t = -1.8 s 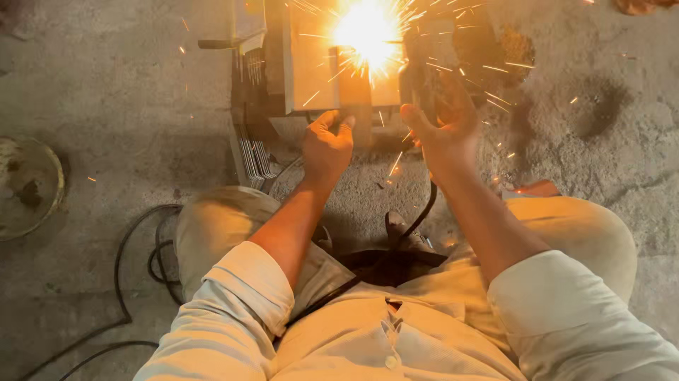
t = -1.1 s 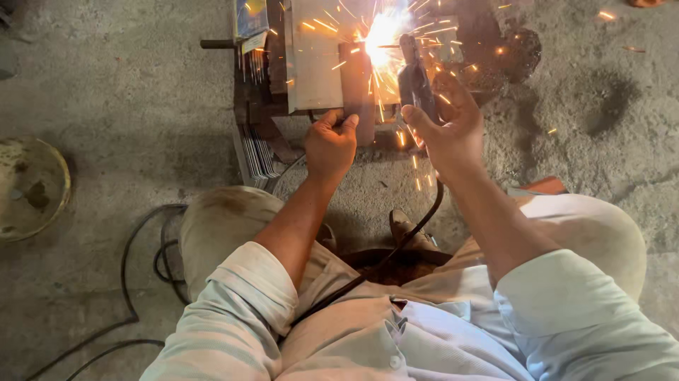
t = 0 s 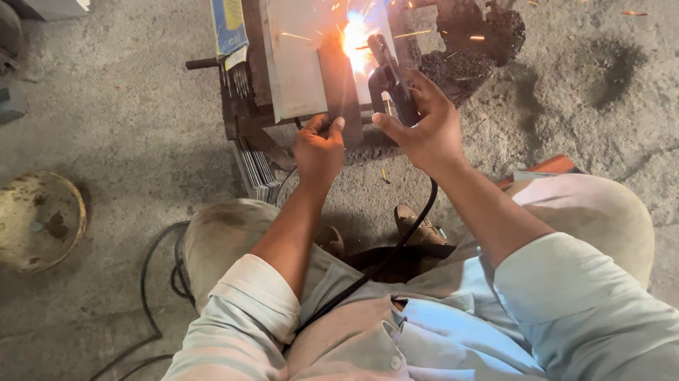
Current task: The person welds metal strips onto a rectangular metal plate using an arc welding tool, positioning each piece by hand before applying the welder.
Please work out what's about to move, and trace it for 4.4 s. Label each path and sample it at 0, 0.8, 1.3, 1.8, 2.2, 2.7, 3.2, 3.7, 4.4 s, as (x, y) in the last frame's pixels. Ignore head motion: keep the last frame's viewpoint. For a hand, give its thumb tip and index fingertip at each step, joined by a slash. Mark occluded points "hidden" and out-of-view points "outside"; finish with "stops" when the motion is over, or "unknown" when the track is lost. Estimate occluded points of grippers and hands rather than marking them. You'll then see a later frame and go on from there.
black welding electrode holder with cable: (393, 83) (386, 85) (466, 51) (446, 54) (389, 122) (346, 160) stops
left hand: (340, 119)/(338, 117) (341, 120)/(339, 119) (344, 121)/(337, 121) (347, 125)/(330, 127) (375, 146)/(363, 161) (376, 151)/(372, 148) (396, 170)/(393, 155) (398, 174)/(398, 164) (399, 175)/(399, 165)
right hand: (378, 119)/(403, 68) (372, 133)/(396, 75) (483, 58)/(503, 18) (467, 80)/(480, 17) (412, 158)/(404, 120) (370, 202)/(346, 183) (367, 197)/(344, 178) (364, 192)/(345, 178) (356, 190)/(342, 179)

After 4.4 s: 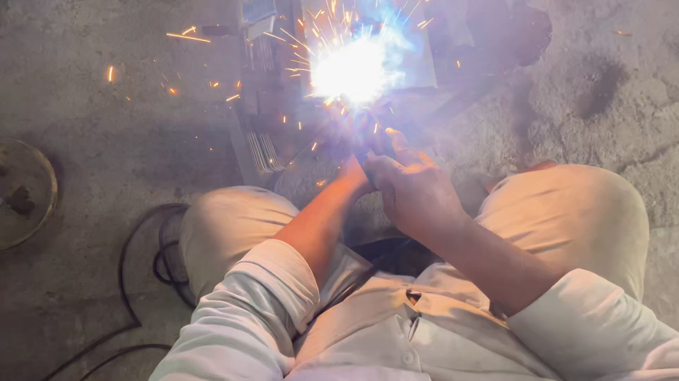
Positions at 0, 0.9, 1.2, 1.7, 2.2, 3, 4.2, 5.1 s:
black welding electrode holder with cable: (372, 141) (374, 140) (374, 142) (376, 140) (403, 124) (415, 134) stops
left hand: (401, 168)/(400, 159) (401, 166)/(398, 159) (402, 166)/(399, 159) (399, 167)/(395, 161) (396, 180)/(393, 171) (382, 248)/(375, 237) (371, 230)/(365, 223) (371, 227)/(365, 222)
right hand: (380, 172)/(368, 160) (381, 176)/(368, 152) (379, 174)/(371, 164) (383, 173)/(373, 168) (418, 147)/(411, 126) (422, 163)/(447, 124) (408, 161)/(429, 127) (401, 166)/(426, 125)

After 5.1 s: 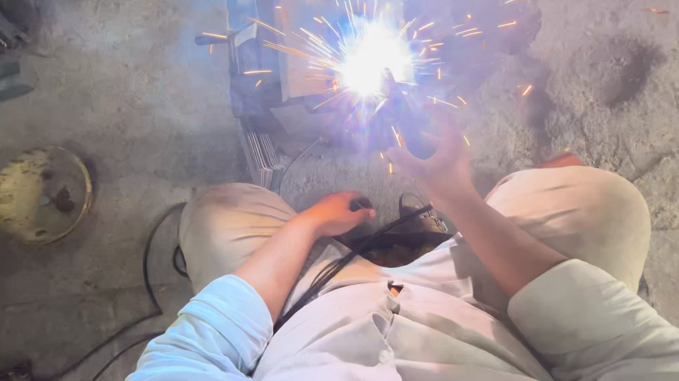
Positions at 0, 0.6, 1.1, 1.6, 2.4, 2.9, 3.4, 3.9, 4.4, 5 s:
black welding electrode holder with cable: (406, 116) (401, 116) (407, 121) (400, 116) (436, 85) (444, 96) (454, 88) (495, 39) (623, 44) (612, 44)
left hand: (372, 214)/(369, 208) (373, 212)/(369, 207) (373, 213)/(364, 199) (374, 212)/(369, 206) (376, 213)/(372, 205) (379, 215)/(374, 208) (380, 220)/(377, 212) (380, 220)/(375, 212) (302, 122)/(303, 128) (237, 74)/(228, 79)
right hand: (393, 151)/(422, 107) (392, 152)/(423, 108) (394, 156)/(422, 107) (395, 154)/(419, 115) (442, 116)/(468, 77) (463, 108)/(457, 79) (447, 115)/(482, 73) (471, 78)/(538, 7) (617, 70)/(633, 44) (570, 92)/(668, 31)

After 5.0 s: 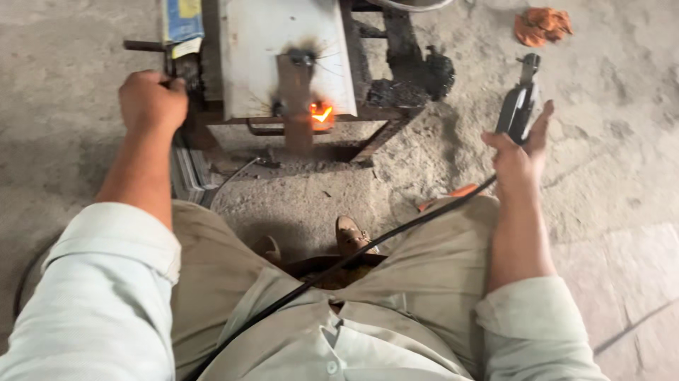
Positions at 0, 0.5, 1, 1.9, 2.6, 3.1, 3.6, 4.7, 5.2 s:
black welding electrode holder with cable: (518, 108) (534, 121) (542, 121) (534, 140) (518, 140) (504, 142) (518, 161) (369, 205) (402, 195)
long thin welding rod: hidden (183, 96) (266, 129) (431, 196) (446, 139) (415, 135) (428, 130) (322, 121) (354, 106)
left hand: (181, 83)/(170, 86) (191, 143)/(178, 141) unknown
right hand: (489, 142)/(554, 105) (505, 153)/(538, 113) (515, 141)/(595, 118) (514, 163)/(587, 130) (499, 165)/(546, 120) (491, 168)/(533, 121) (511, 188)/(536, 127) (342, 237)/(382, 165) (350, 220)/(394, 174)

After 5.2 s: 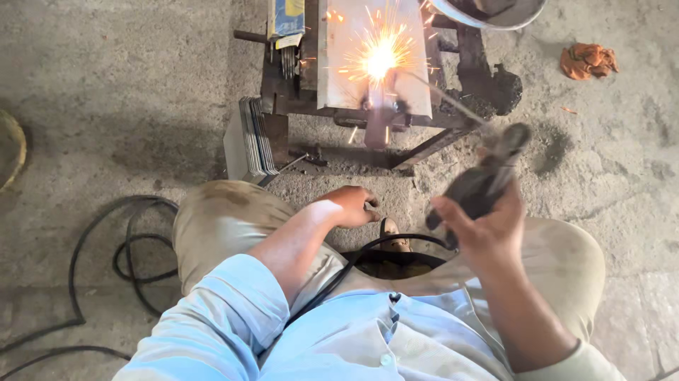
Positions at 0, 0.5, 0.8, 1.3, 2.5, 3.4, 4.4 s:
black welding electrode holder with cable: (480, 185) (416, 191) (383, 178) (388, 182) (386, 182) (385, 179) (383, 177)
long thin welding rod: (446, 98) (394, 107) (360, 100) (366, 108) stops
left hand: (378, 219)/(375, 203) (381, 219)/(378, 202) (378, 218)/(382, 206) (376, 216)/(384, 204) (382, 224)/(391, 209) (390, 226)/(404, 209) (389, 224)/(409, 209)
right hand: (427, 204)/(470, 166) (395, 218)/(438, 159) (371, 208)/(390, 144) (371, 209)/(391, 144) (373, 215)/(395, 150) (373, 210)/(388, 147) (374, 208)/(391, 146)

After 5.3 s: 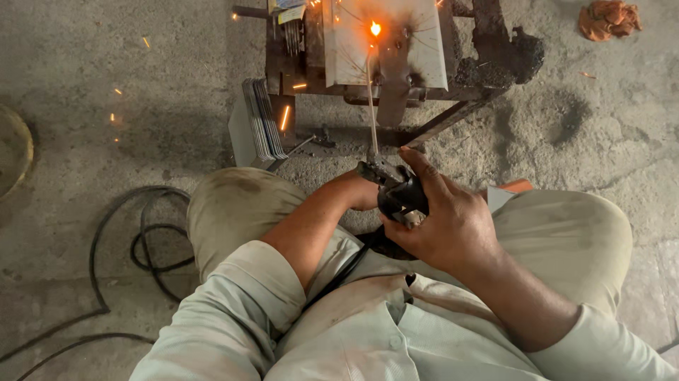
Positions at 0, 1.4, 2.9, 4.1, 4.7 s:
black welding electrode holder with cable: (397, 190) (392, 181) (406, 171) (421, 161) (561, 137)
long thin welding rod: (371, 106) (371, 102) (377, 96) hidden (514, 59)
left hand: (397, 204)/(400, 195) (399, 206)/(412, 197) (387, 196)/(389, 187) (385, 196)/(381, 183) (206, 141)/(207, 137)
right hand: (388, 217)/(409, 146) (383, 212)/(400, 145) (388, 204)/(412, 137) (398, 192)/(420, 134) (533, 141)/(559, 122)

